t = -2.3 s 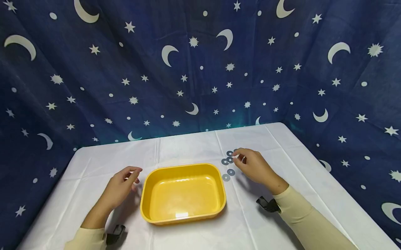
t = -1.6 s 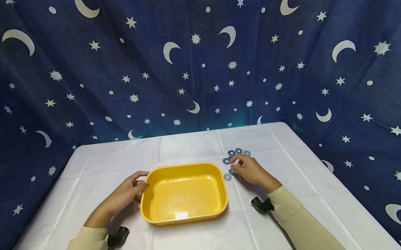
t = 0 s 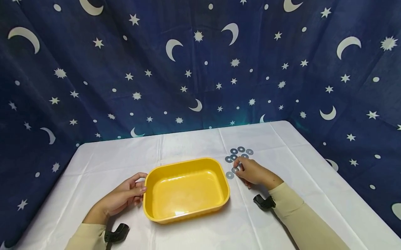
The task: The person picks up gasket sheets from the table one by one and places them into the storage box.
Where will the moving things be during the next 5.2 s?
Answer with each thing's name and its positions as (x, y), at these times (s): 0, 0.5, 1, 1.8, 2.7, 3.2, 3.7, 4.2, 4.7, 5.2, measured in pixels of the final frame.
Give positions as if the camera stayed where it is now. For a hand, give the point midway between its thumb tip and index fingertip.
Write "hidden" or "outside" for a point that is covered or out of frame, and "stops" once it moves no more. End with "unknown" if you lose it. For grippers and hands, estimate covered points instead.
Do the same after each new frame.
gray metal washer: (234, 170) (238, 169) (235, 170) (235, 168) (230, 168) (225, 172) (218, 176) (209, 178) (201, 183) (196, 191)
right hand: (237, 172) (238, 172) (237, 170) (237, 167) (232, 166) (227, 170) (220, 174) (210, 176) (202, 182) (197, 189)

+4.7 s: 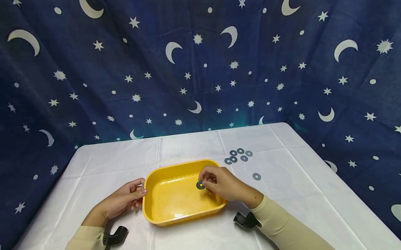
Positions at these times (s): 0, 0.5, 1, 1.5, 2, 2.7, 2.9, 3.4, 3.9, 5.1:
gray metal washer: (200, 185) (195, 192) (197, 199) stops
right hand: (202, 184) (197, 191) (196, 197) (197, 198) (197, 197) (196, 193) (196, 190) (210, 173) (223, 165) (230, 177)

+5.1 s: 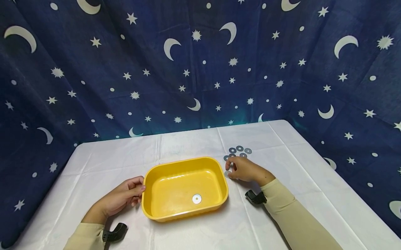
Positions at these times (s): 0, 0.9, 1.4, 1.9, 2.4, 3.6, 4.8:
gray metal washer: (228, 174) (228, 174) (230, 173) (230, 174) (229, 170) (208, 172) (184, 189)
right hand: (229, 175) (230, 176) (230, 175) (231, 172) (230, 168) (210, 170) (186, 188)

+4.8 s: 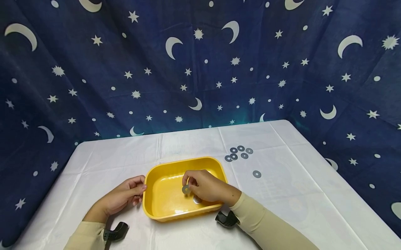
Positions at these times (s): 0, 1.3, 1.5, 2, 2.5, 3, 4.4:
gray metal washer: (186, 189) (187, 198) stops
right hand: (187, 188) (187, 196) (187, 195) (186, 195) (186, 195) (190, 179) (230, 153)

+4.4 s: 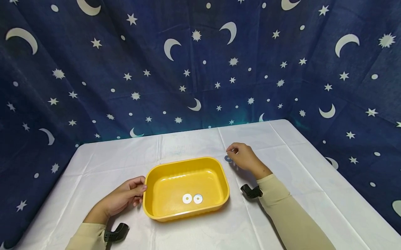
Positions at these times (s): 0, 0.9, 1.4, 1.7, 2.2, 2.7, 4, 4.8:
gray metal washer: (233, 156) (233, 156) (233, 156) (233, 156) (235, 159) (234, 160) (226, 157) (216, 159)
right hand: (229, 153) (233, 156) (234, 155) (234, 158) (236, 160) (235, 160) (228, 156) (218, 156)

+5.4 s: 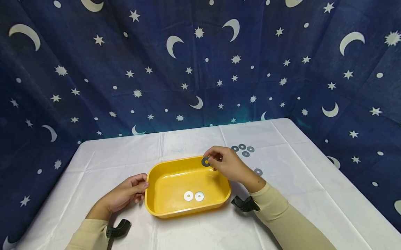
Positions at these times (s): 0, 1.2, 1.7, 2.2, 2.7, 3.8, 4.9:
gray metal washer: (206, 162) (192, 180) (194, 185) stops
right hand: (208, 160) (194, 179) (193, 183) (196, 184) (195, 182) (221, 150) (231, 156)

